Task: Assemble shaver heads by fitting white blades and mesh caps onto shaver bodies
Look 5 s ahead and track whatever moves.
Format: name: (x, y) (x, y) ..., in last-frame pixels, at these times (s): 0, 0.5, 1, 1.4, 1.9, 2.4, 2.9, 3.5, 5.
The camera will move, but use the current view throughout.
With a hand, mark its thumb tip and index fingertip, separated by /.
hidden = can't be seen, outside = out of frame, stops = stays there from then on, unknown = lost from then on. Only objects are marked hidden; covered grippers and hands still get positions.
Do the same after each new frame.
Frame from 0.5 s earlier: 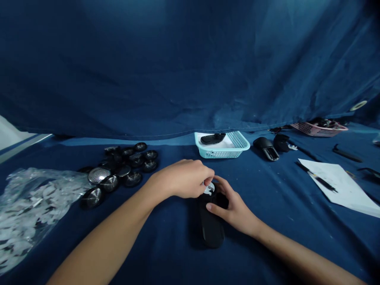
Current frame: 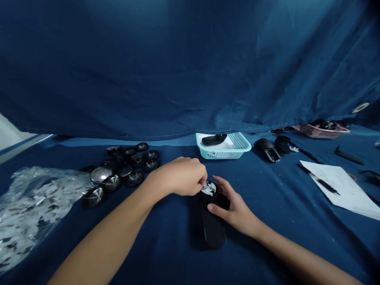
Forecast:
left hand: (198, 185)/(202, 190) (204, 192)/(214, 195) (196, 190)/(203, 190) (207, 201)/(215, 195) (200, 201)/(202, 191) (205, 205)/(211, 195) (202, 200)/(206, 188) (210, 206)/(214, 194) (208, 202)/(211, 186)

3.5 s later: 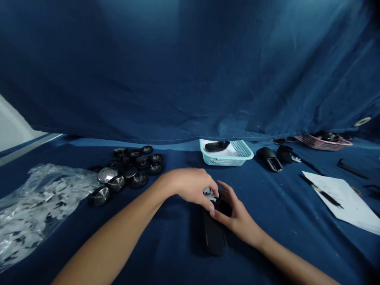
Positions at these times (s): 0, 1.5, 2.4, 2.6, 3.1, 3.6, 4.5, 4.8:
black shaver body: (214, 226) (215, 228) (210, 227) (209, 229) (212, 236) (218, 236) (209, 229) (208, 242)
white rotary blade: (210, 193) (211, 193) (211, 191) (209, 195) (208, 199) (206, 199) (207, 201) (206, 203)
round metal mesh cap: hidden hidden hidden (169, 189) (169, 189) (183, 182) (195, 199) (201, 211)
left hand: (213, 211)/(217, 200) (211, 206)/(214, 191) (213, 205)/(214, 191) (197, 190)/(194, 182) (171, 192)/(175, 173) (190, 190)/(191, 178) (198, 212)/(195, 191) (204, 228)/(202, 201)
right hand: (212, 211)/(216, 182) (213, 212)/(217, 183) (225, 182)/(223, 177) (214, 192)/(210, 184) (207, 211)/(207, 184) (207, 216)/(210, 183) (206, 219)/(209, 182) (203, 233)/(205, 187)

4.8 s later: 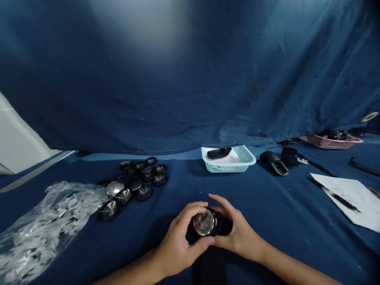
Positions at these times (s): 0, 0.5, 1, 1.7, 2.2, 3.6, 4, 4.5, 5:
black shaver body: (212, 253) (208, 252) (213, 253) (210, 252) (209, 251) (217, 261) (217, 258) (218, 261) (217, 261)
white rotary blade: (210, 213) (209, 217) (207, 221) (208, 221) (208, 221) (208, 223) stops
round metal mesh cap: (204, 222) (201, 220) (183, 199) (187, 202) stops
left hand: (209, 239)/(206, 211) (207, 233)/(203, 207) (188, 200)/(188, 189) (193, 215)/(194, 205) (211, 243)/(207, 205) (214, 248)/(205, 208) (213, 249)/(205, 208) (215, 252)/(207, 210) (216, 254)/(207, 211)
right hand: (209, 245)/(209, 197) (207, 245)/(204, 203) (211, 244)/(207, 212) (210, 240)/(212, 222) (213, 241)/(204, 223) (216, 245)/(209, 222) (215, 244)/(207, 230) (220, 247)/(206, 223) (221, 250)/(208, 232)

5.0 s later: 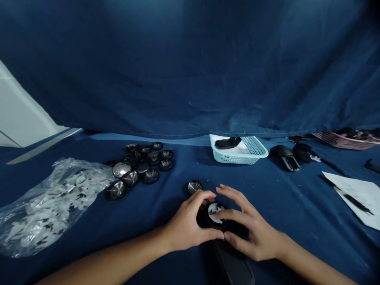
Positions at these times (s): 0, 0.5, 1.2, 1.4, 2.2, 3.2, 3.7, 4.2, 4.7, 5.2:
right hand: (229, 236)/(217, 219) (231, 217)/(222, 211) (233, 237)/(217, 219) (232, 232)/(218, 222) (230, 231)/(215, 214) (240, 241)/(221, 220) (236, 234)/(221, 213) (228, 235)/(216, 209) (228, 247)/(214, 215) (225, 233)/(216, 212)

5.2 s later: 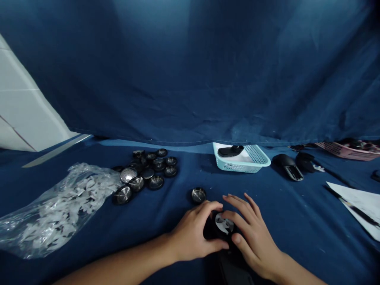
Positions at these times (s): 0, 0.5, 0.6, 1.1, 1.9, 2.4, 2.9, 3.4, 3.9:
black shaver body: (232, 257) (231, 257) (230, 257) (231, 258) (231, 259) (228, 254) (222, 252) (225, 246) (240, 224)
white rotary blade: (224, 222) (224, 223) (224, 223) (225, 223) (224, 223) (229, 225) (224, 220) (232, 213) (230, 194)
round metal mesh cap: (198, 196) (198, 196) (198, 196) (198, 196) (198, 196) (198, 196) (201, 189) (222, 204) (211, 191)
left hand: (229, 251)/(223, 208) (228, 252)/(223, 209) (228, 252)/(223, 209) (228, 250)/(222, 203) (226, 251)/(219, 199) (209, 213)/(210, 187) (209, 199)/(208, 175) (226, 222)/(215, 209) (213, 204)/(206, 192)
right hand: (230, 240)/(221, 219) (241, 231)/(229, 224) (244, 232)/(230, 227) (232, 236)/(221, 218) (233, 236)/(224, 217) (232, 232)/(229, 208) (222, 241)/(225, 195) (224, 226)/(228, 193) (236, 203)/(225, 193)

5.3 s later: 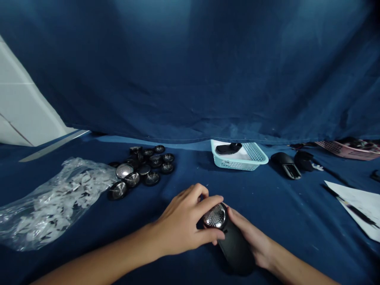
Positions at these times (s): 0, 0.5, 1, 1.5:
black shaver body: (232, 241) (231, 236) (232, 226) (232, 234)
round metal mesh cap: (214, 216) (209, 208) stops
left hand: (223, 239)/(223, 200) (216, 225)/(213, 193) (221, 214)/(218, 207) (219, 227)/(217, 194)
right hand: (224, 206)/(210, 208) (228, 207)/(217, 195) (233, 234)/(231, 205) (230, 214)/(224, 195)

